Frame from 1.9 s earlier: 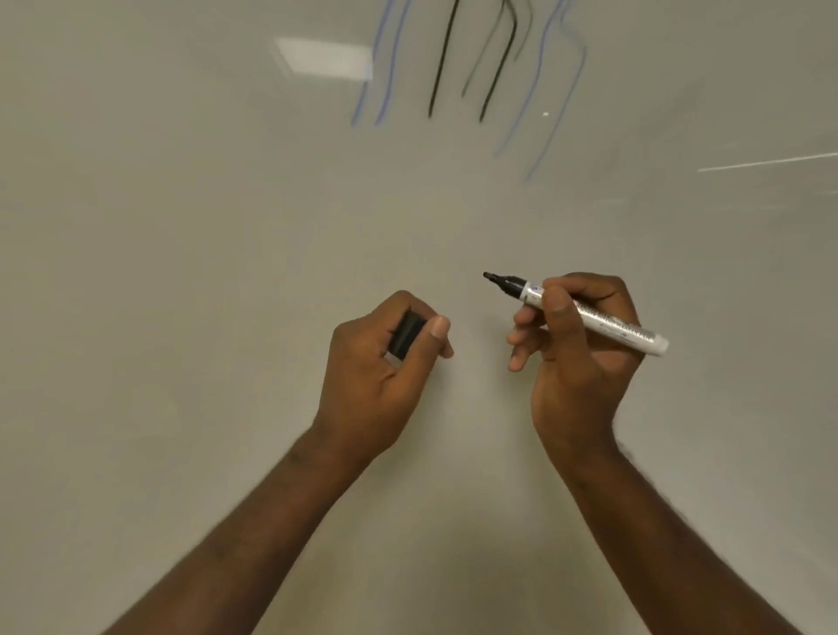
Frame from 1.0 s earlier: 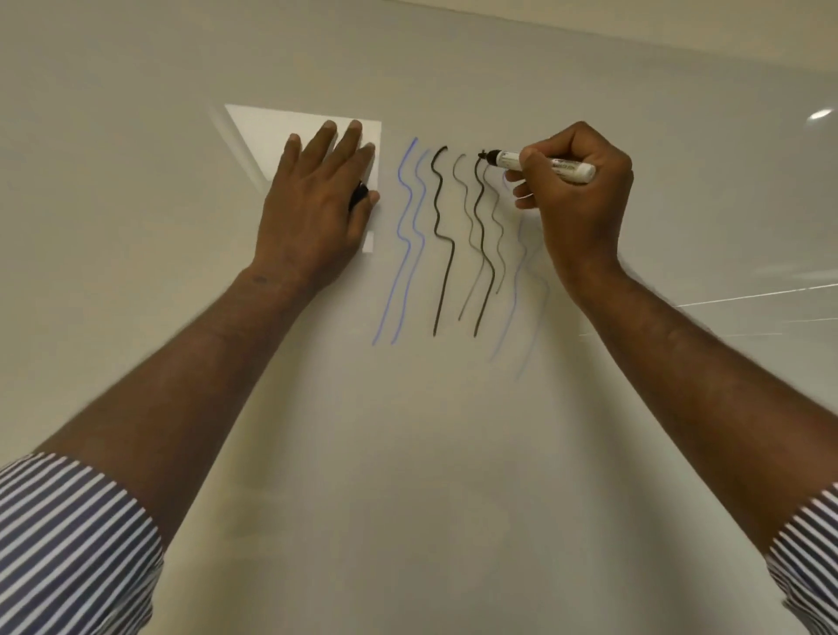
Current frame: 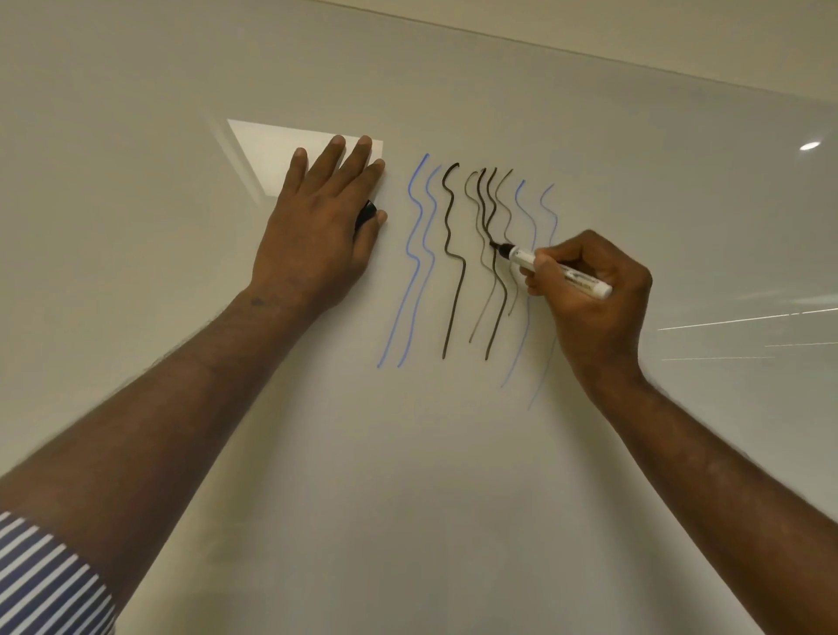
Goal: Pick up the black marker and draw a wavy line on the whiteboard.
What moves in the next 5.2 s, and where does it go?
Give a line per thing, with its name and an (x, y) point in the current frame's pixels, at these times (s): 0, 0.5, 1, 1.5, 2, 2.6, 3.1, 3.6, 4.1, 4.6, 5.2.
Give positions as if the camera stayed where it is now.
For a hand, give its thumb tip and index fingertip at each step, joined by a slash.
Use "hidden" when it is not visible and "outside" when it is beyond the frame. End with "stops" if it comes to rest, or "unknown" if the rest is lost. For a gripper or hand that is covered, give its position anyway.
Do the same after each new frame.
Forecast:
black marker with white barrel: (553, 270) (554, 344) (520, 165) (526, 272) (537, 393) (555, 543) (523, 563) (500, 557) (496, 557) outside outside
black marker cap: (367, 213) (363, 215) (364, 217) (362, 221) (334, 245) (364, 427) (392, 524) (420, 540) (421, 564) outside outside
left hand: (372, 208)/(372, 161) (372, 208)/(371, 161) (373, 211)/(371, 165) (374, 215)/(372, 168) (346, 226)/(337, 243) (374, 436)/(370, 414) (398, 539)/(389, 500) (428, 539)/(416, 517) (430, 568)/(429, 542) outside outside
right hand: (536, 252)/(540, 269) (534, 327)/(541, 346) (504, 153)/(513, 170) (507, 259)/(517, 280) (524, 385)/(526, 385) (548, 540)/(548, 522) (515, 556)/(517, 541) (499, 552)/(495, 534) (505, 551)/(492, 538) outside outside

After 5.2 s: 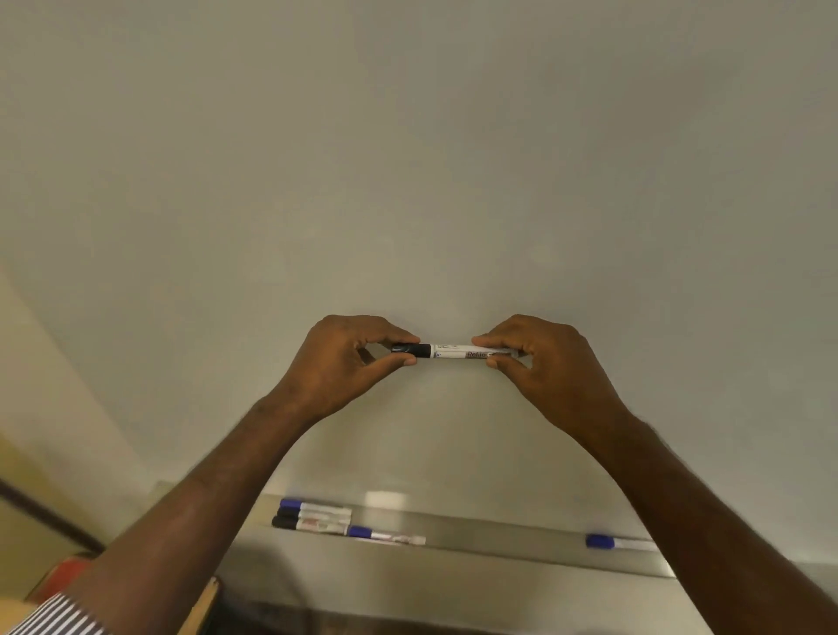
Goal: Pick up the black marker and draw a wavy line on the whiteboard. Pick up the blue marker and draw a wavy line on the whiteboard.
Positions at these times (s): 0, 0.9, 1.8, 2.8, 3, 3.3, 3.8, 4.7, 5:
black marker with white barrel: (456, 351) (403, 508) (397, 529) (385, 527) stops
black marker cap: (411, 350) (375, 503) hidden (366, 523) stops
left hand: (410, 355)/(417, 339) (372, 500)/(373, 501) (371, 515)/(357, 522) (506, 558)/(498, 528) (575, 581)/(564, 541) (672, 614)/(651, 570) (663, 597)/(641, 559) (615, 567)/(623, 544) (623, 536)/(627, 525)
right hand: (490, 358)/(475, 342) (422, 521)/(416, 514) (426, 540)/(409, 521) (510, 551)/(526, 517) (587, 566)/(611, 537) (693, 597)/(722, 562) (653, 583)/(661, 546) (657, 575)/(641, 557) (657, 535)/(646, 530)

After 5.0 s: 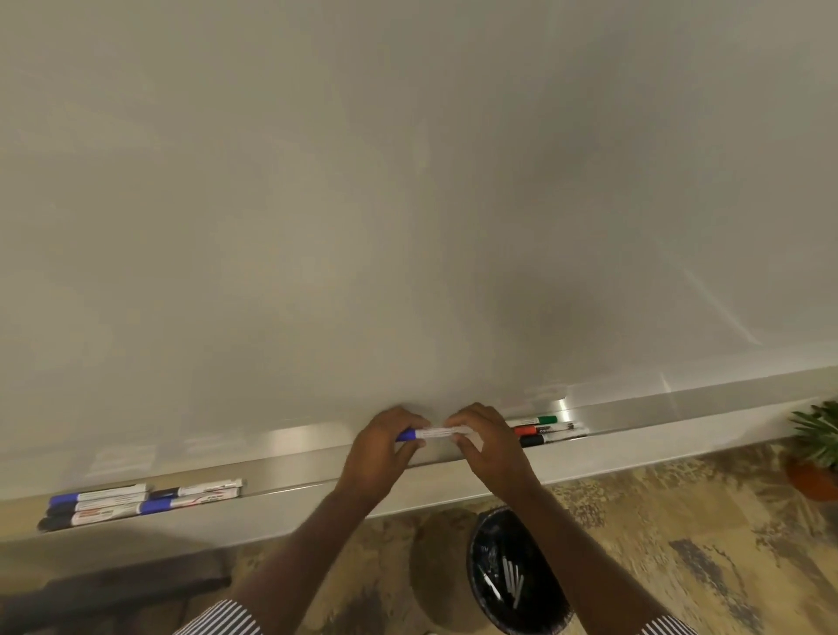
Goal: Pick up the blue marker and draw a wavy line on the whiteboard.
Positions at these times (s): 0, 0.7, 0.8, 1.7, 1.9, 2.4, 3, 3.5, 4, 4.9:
blue marker with black-and-white barrel: (436, 432) (269, 390) (245, 389) (156, 280) (149, 276) (165, 296) (201, 94) hidden hidden hidden
blue marker cap: (407, 435) (216, 364) (189, 362) (14, 295) (4, 311) (12, 307) outside hidden hidden hidden
left hand: (422, 438)/(426, 426) (173, 358)/(237, 337) (128, 351)/(202, 328) outside outside outside/(32, 266) outside unknown
right hand: (452, 429)/(445, 426) (254, 388)/(237, 401) (223, 386)/(203, 394) (85, 293)/(133, 250) (23, 258)/(41, 261) (97, 260)/(43, 302) outside unknown

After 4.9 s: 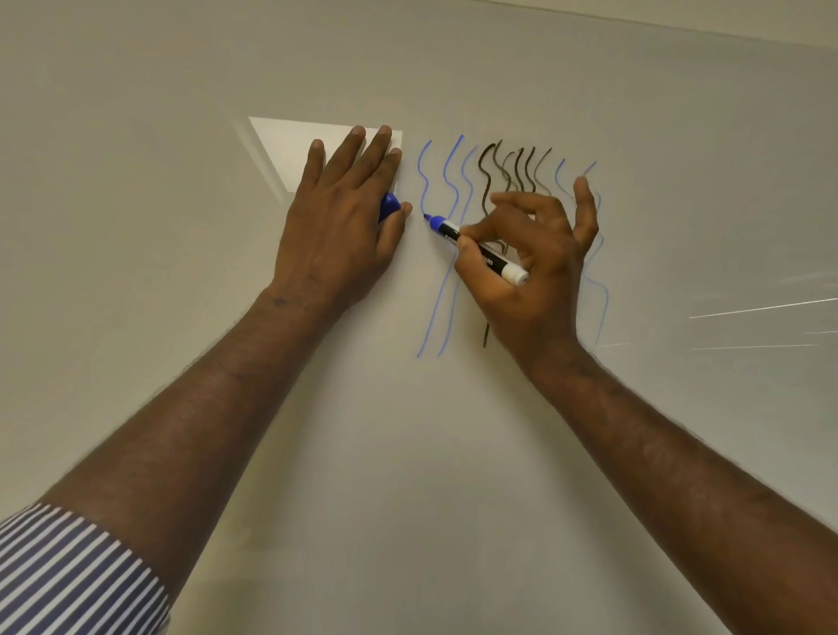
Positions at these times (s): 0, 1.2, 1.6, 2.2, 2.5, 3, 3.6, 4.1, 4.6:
blue marker with black-and-white barrel: (477, 249) (487, 181) (492, 267) (480, 417) (510, 485) outside outside outside outside
blue marker cap: (389, 206) (383, 210) (383, 214) (366, 258) (325, 354) (303, 622) outside outside outside
left hand: (400, 197)/(386, 143) (398, 202)/(384, 146) (398, 206)/(382, 148) (388, 249)/(366, 192) (349, 336)/(324, 285) (332, 572)/(358, 575) outside/(396, 628) outside outside
right hand: (466, 239)/(470, 246) (477, 164)/(471, 169) (485, 255)/(480, 255) (467, 407)/(462, 384) (492, 477)/(496, 451) outside outside outside outside

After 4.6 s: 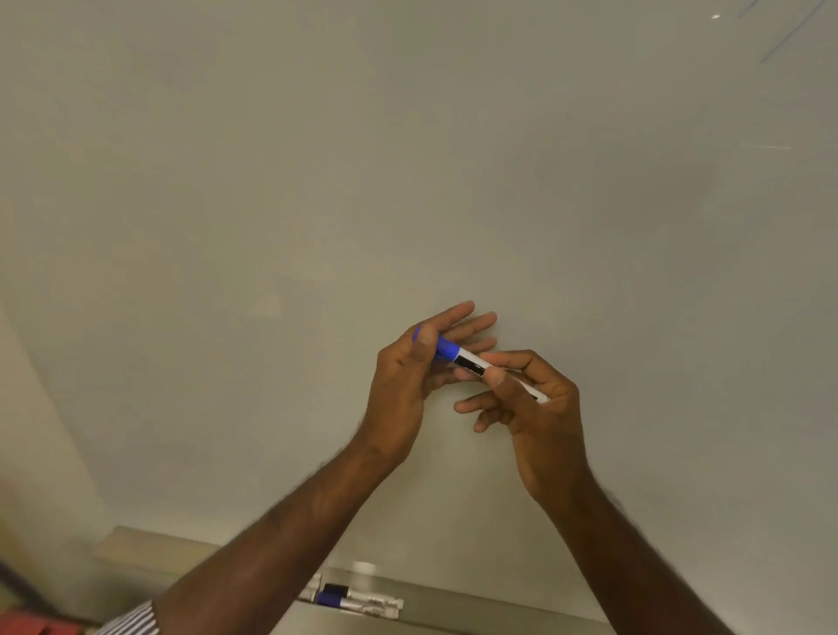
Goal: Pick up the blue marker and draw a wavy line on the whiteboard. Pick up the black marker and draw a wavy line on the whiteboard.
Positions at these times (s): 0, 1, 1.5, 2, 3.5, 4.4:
blue marker with black-and-white barrel: (483, 368) (374, 562) (375, 579) (370, 580) (376, 586) (376, 586)
blue marker cap: (440, 346) (345, 553) (356, 575) (348, 578) stops
left hand: (429, 323)/(465, 310) (353, 551)/(356, 541) (345, 560)/(341, 568) (343, 572)/(346, 571) outside/(636, 631) outside
right hand: (493, 368)/(480, 359) (398, 573)/(382, 565) (392, 607)/(388, 585) (389, 590)/(385, 589) outside outside

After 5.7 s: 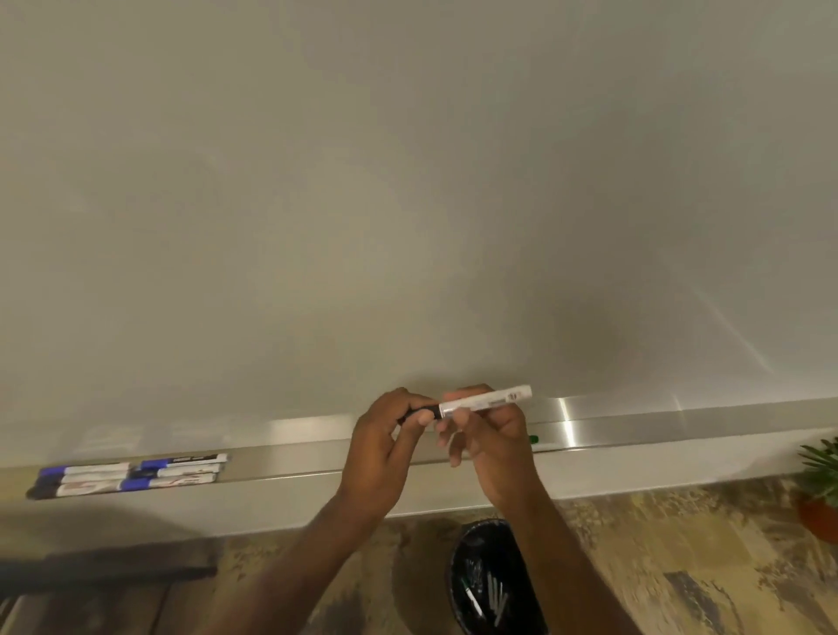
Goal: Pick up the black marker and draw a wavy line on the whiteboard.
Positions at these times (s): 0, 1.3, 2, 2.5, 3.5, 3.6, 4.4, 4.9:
black marker with white barrel: (469, 403) (23, 268) hidden hidden hidden hidden hidden hidden
black marker cap: (420, 414) outside hidden hidden hidden hidden hidden hidden
left hand: (424, 403)/(440, 409) outside/(7, 265) unknown
right hand: (453, 404)/(445, 398) (31, 235)/(27, 232) unknown

